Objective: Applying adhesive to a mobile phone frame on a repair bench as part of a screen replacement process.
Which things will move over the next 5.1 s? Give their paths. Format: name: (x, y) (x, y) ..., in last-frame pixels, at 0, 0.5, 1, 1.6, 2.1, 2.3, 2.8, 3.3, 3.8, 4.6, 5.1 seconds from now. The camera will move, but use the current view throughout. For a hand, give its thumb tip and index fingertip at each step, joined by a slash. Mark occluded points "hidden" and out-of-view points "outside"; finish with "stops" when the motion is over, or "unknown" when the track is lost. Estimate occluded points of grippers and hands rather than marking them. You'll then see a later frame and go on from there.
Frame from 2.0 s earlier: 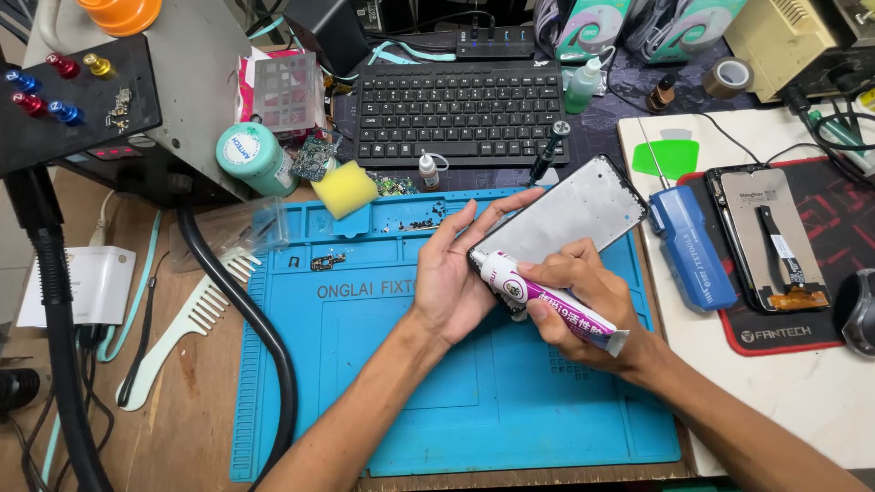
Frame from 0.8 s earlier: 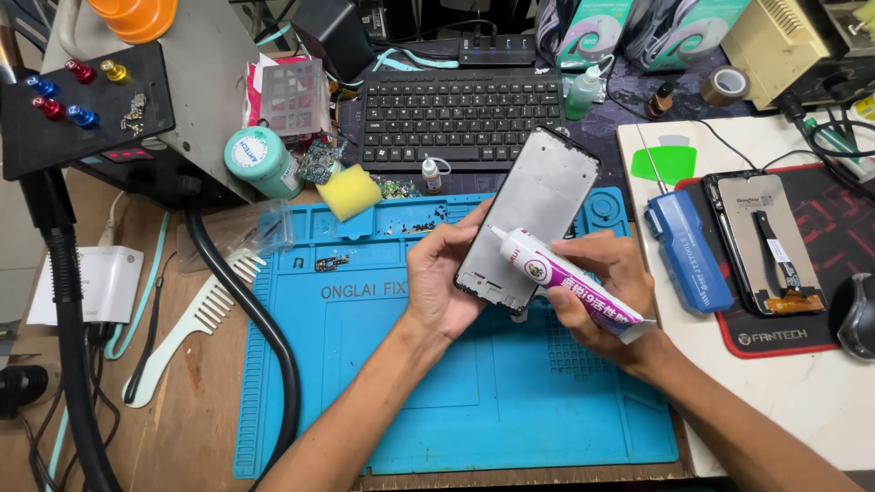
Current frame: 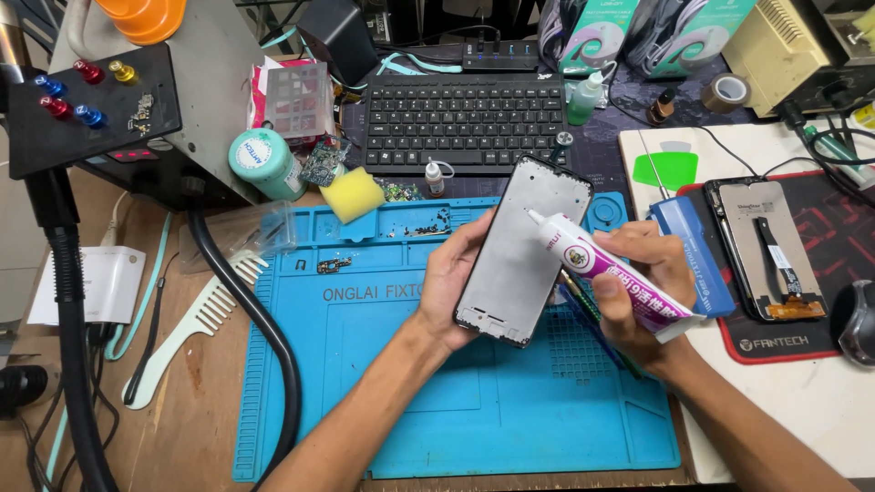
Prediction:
purple and white glue tube: (612, 276) (604, 281) (600, 283) (591, 295) (552, 338) (550, 336) (550, 335) (549, 334) (550, 333) (553, 331) (556, 329)
left hand: (497, 219)/(531, 210) (512, 225)/(554, 214) (509, 227)/(547, 218) (500, 225)/(535, 217) (508, 215)/(540, 233) (510, 215)/(542, 230) (510, 213)/(539, 225) (509, 214)/(539, 224) stops
right hand: (600, 271)/(603, 243) (594, 273)/(597, 249) (584, 276)/(586, 252) (575, 292)/(574, 269) (539, 336)/(526, 310) (536, 334)/(524, 308) (537, 332)/(525, 306) (538, 329)/(525, 305) stops

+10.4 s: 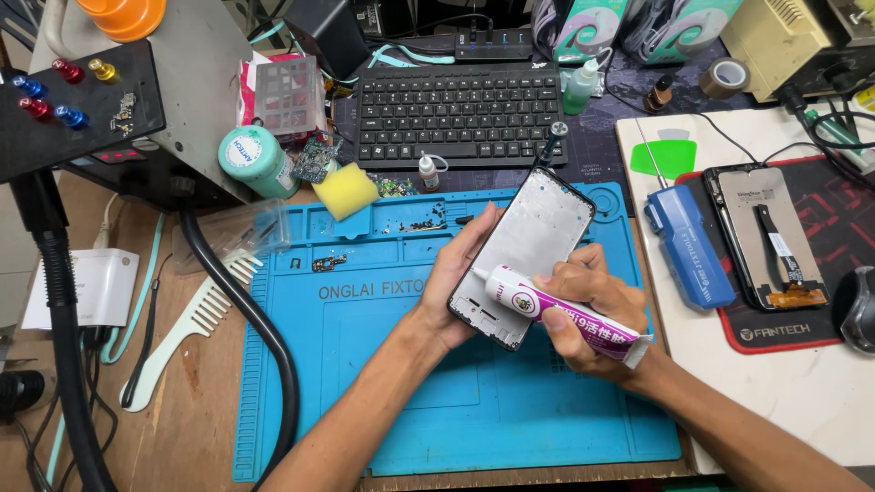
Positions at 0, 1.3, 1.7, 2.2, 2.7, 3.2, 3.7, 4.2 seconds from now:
purple and white glue tube: (562, 314) (582, 296) (584, 289) (581, 292) (583, 290) (580, 292) stops
right hand: (547, 306)/(539, 289) (571, 284)/(570, 267) (574, 272)/(573, 257) (570, 276)/(572, 262) (570, 277)/(572, 265) (568, 281)/(569, 267) (565, 284)/(565, 268) (561, 289)/(560, 271)

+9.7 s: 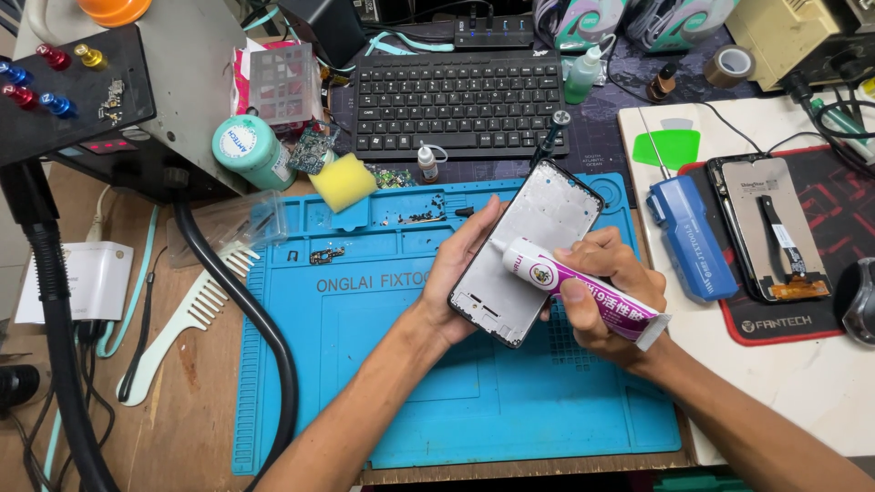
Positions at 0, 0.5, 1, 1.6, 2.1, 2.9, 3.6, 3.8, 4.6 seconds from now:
black and silver phone frame: (526, 251) (528, 252) (529, 266) (530, 273) (532, 273) stops
purple and white glue tube: (581, 291) (581, 296) (664, 244) (671, 251) (662, 252) (661, 252) (655, 255) (654, 255) (637, 266)
left hand: (508, 199)/(552, 212) (511, 201)/(552, 212) (511, 215)/(569, 220) (513, 215)/(579, 237) (517, 217)/(560, 208) (520, 219)/(567, 219) (523, 220)/(579, 237) (523, 220)/(581, 239) (524, 232)/(572, 223)
right hand: (568, 282)/(562, 262) (568, 282)/(564, 265) (658, 227)/(641, 222) (656, 236)/(644, 231) (650, 235)/(629, 241) (652, 236)/(634, 230) (648, 238)/(651, 221) (648, 239)/(653, 223) (631, 248)/(627, 233)

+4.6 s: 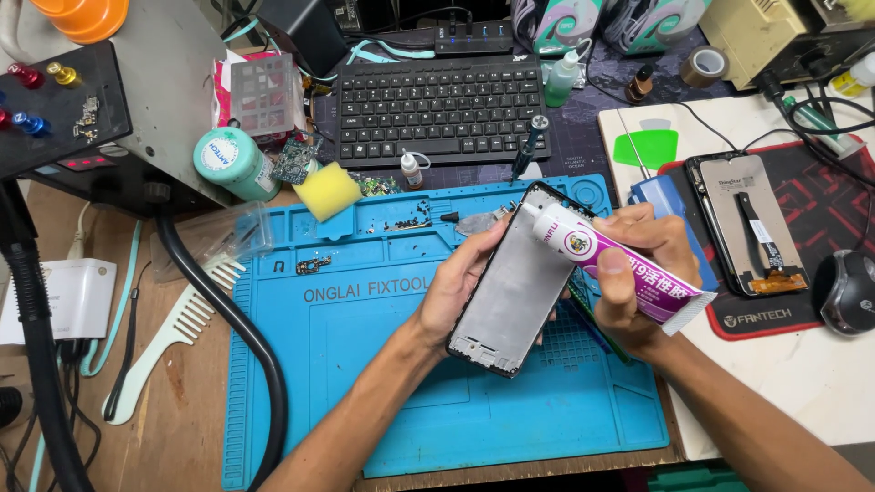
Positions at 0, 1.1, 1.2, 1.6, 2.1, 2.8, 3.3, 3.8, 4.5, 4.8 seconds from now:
purple and white glue tube: (619, 265) (599, 280) (599, 280) (611, 274) (593, 280) (590, 284) (595, 278) stops
left hand: (507, 236)/(554, 225) (458, 207)/(496, 214) (485, 212)/(533, 223) (497, 219)/(553, 239) (501, 218)/(557, 239) (498, 219)/(553, 238) (500, 221)/(558, 239) (500, 221)/(558, 240) (501, 225)/(557, 249) (503, 225)/(560, 254)
right hand: (613, 248)/(609, 233) (588, 268)/(583, 248) (590, 270)/(585, 248) (602, 261)/(597, 237) (580, 262)/(575, 247) (575, 269)/(570, 254) (580, 264)/(575, 245) (581, 261)/(575, 244) (576, 267)/(572, 250) (587, 265)/(581, 244)

